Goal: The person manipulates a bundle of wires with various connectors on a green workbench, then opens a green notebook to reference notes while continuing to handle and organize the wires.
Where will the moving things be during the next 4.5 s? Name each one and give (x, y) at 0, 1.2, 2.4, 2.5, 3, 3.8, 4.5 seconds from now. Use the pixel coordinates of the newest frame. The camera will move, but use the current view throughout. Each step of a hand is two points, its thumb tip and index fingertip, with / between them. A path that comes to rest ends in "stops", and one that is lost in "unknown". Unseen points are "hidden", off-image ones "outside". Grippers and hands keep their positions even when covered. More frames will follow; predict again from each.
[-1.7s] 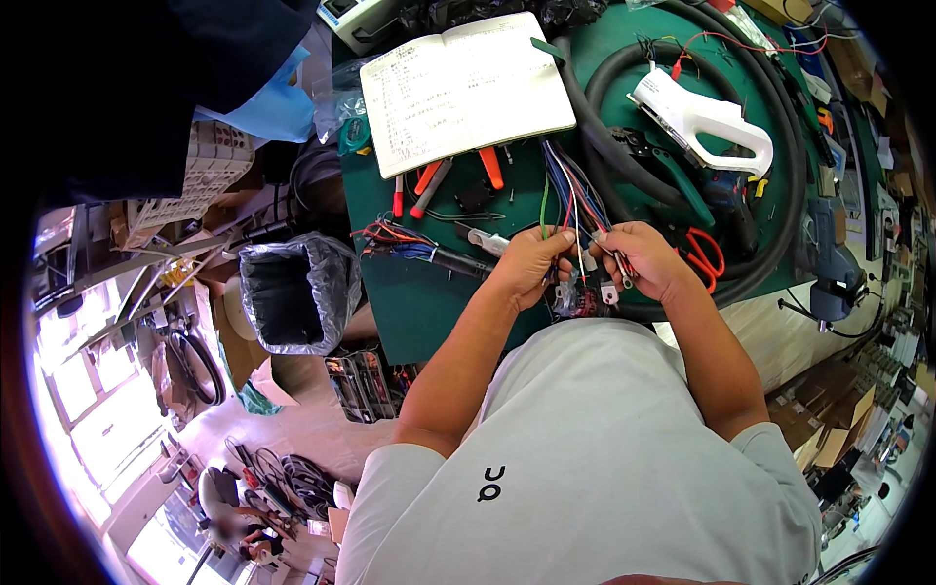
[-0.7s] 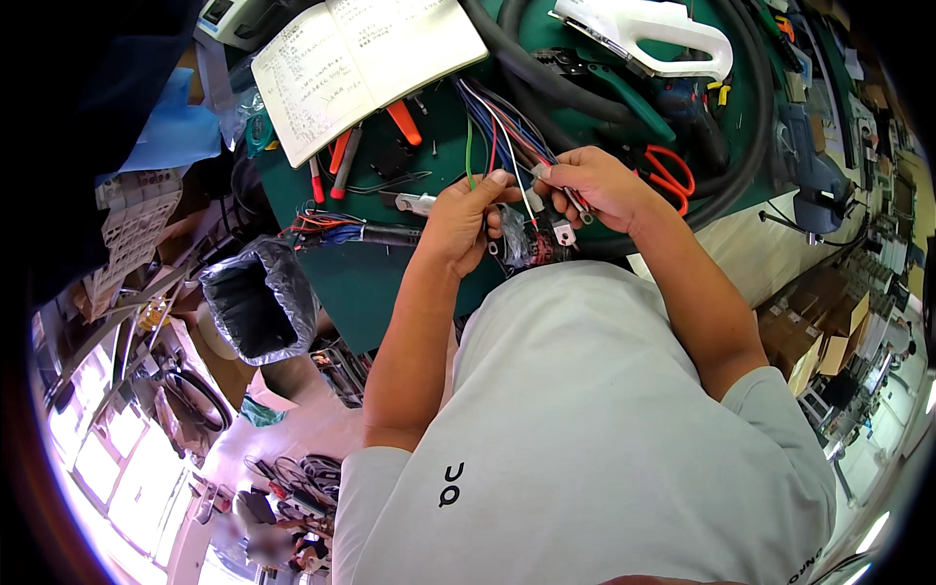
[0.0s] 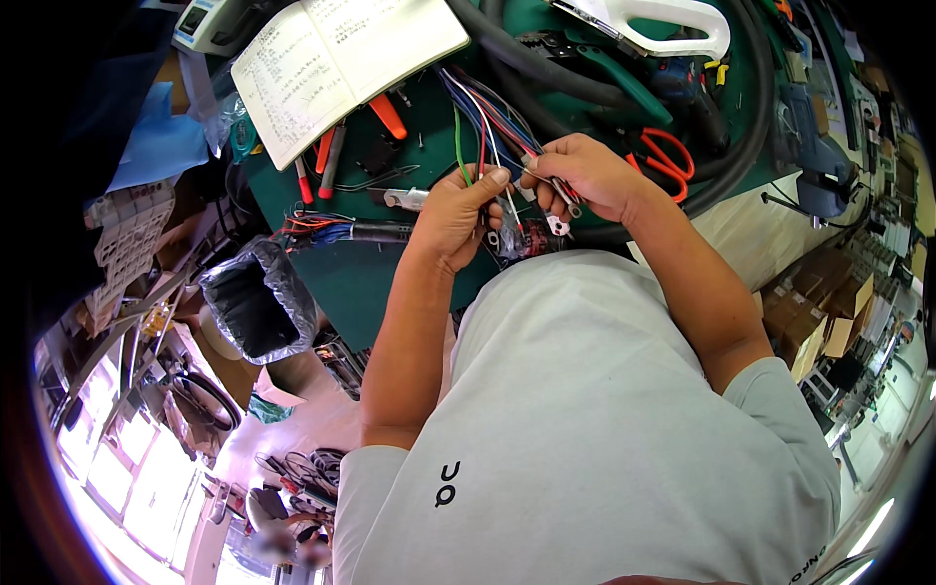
right hand: (531, 164)/(530, 183) (530, 163)/(530, 183) (535, 158)/(536, 181) (535, 156)/(536, 181) (545, 147)/(545, 179) (551, 148)/(551, 172) (547, 155)/(551, 173)

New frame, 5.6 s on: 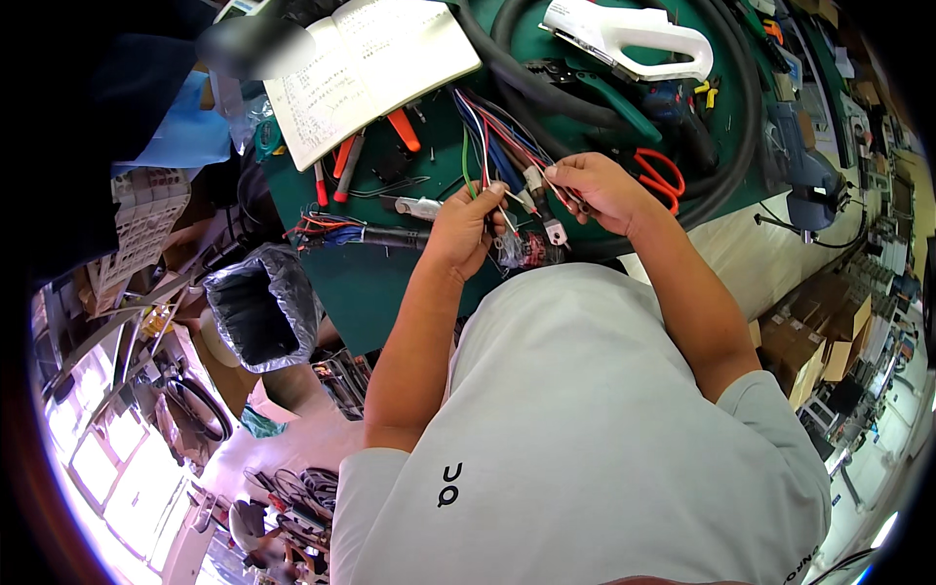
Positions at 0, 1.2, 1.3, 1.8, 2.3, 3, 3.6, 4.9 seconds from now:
left hand: (499, 183)/(501, 189) (501, 186)/(508, 185) (501, 184)/(509, 186) (531, 170)/(532, 183) (522, 176)/(530, 186) (520, 178)/(526, 185) (525, 179)/(530, 186) (511, 188)/(521, 185)
right hand: (547, 171)/(556, 191) (545, 174)/(549, 192) (544, 175)/(550, 193) (536, 182)/(543, 196) (542, 179)/(540, 195) (544, 176)/(533, 189) (538, 180)/(540, 192) (526, 189)/(534, 203)

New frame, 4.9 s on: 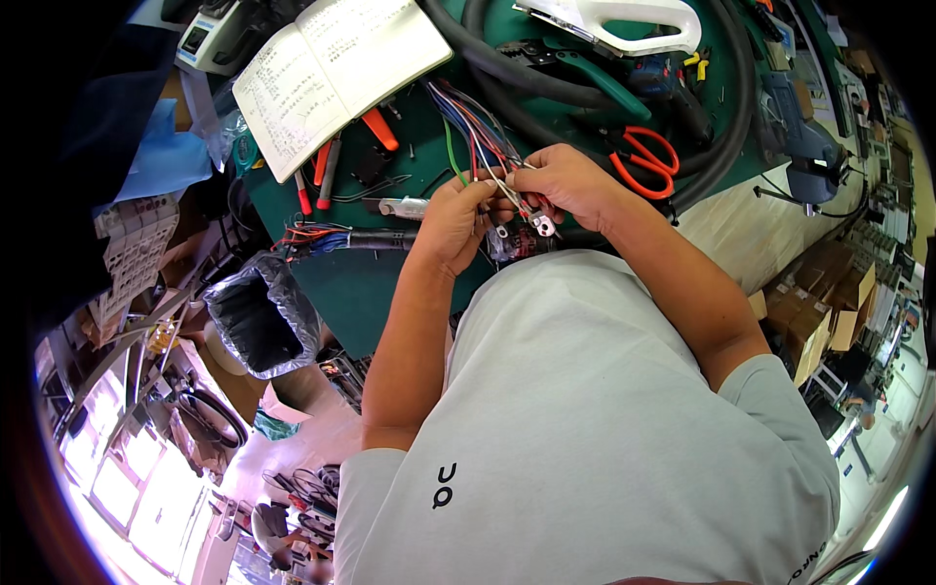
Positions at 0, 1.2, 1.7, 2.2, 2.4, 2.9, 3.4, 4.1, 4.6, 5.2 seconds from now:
left hand: (495, 178)/(505, 174) (482, 173)/(488, 181) (467, 174)/(492, 180) (487, 198)/(456, 171) (482, 190)/(456, 162) (504, 175)/(495, 189) (488, 172)/(485, 168) (510, 163)/(506, 161) (509, 160)/(506, 174) (500, 159)/(498, 178)

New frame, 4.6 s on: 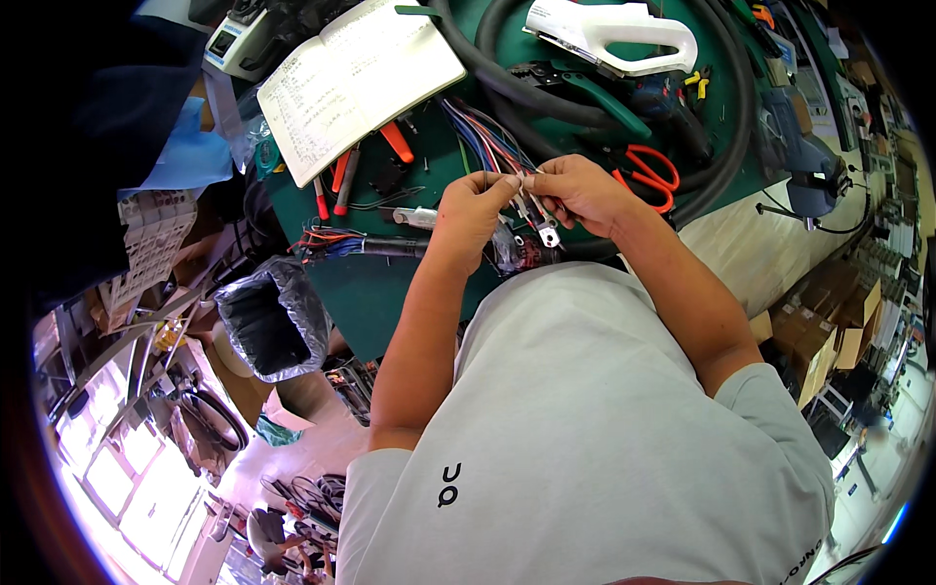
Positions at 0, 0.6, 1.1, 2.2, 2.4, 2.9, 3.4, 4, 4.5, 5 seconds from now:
multicolored wire bundle with connectors: (494, 151) (495, 156) (497, 153) (502, 145) (499, 144) (492, 126) (492, 116) stops
left hand: (517, 174)/(514, 188) (509, 174)/(507, 191) (506, 167)/(515, 178) (486, 153)/(501, 164) (491, 157)/(499, 168) (486, 149)/(490, 149) (485, 138)/(486, 138) (487, 132)/(497, 138) (488, 132)/(501, 139) (486, 141)/(492, 141)
right hand: (525, 181)/(537, 196) (519, 180)/(530, 200) (530, 184)/(544, 203) (548, 166)/(555, 181) (543, 165)/(552, 178) (536, 140)/(532, 150) (542, 127)/(529, 140) (550, 119)/(532, 137) stops

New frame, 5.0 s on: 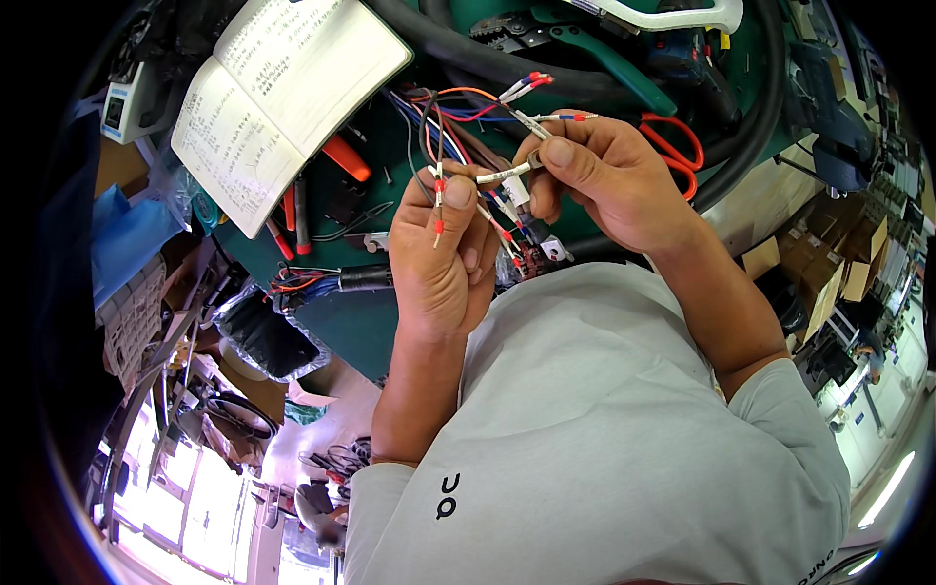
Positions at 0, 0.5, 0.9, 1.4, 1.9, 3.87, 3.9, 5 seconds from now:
multicolored wire bundle with connectors: (462, 136) (469, 147) (474, 154) (476, 153) (477, 153) (476, 158) stops
left hand: (456, 180)/(465, 171) (455, 183)/(481, 188) (417, 217)/(435, 209) (484, 181)/(514, 185) (506, 175)/(521, 181) (498, 192)/(500, 204) (499, 193)/(499, 205) (466, 193)/(462, 217)
right hand: (550, 136)/(524, 165) (566, 148)/(541, 173) (586, 146)/(575, 166) (584, 158)/(573, 171) (580, 162)/(571, 176) (540, 176)/(540, 192) stops

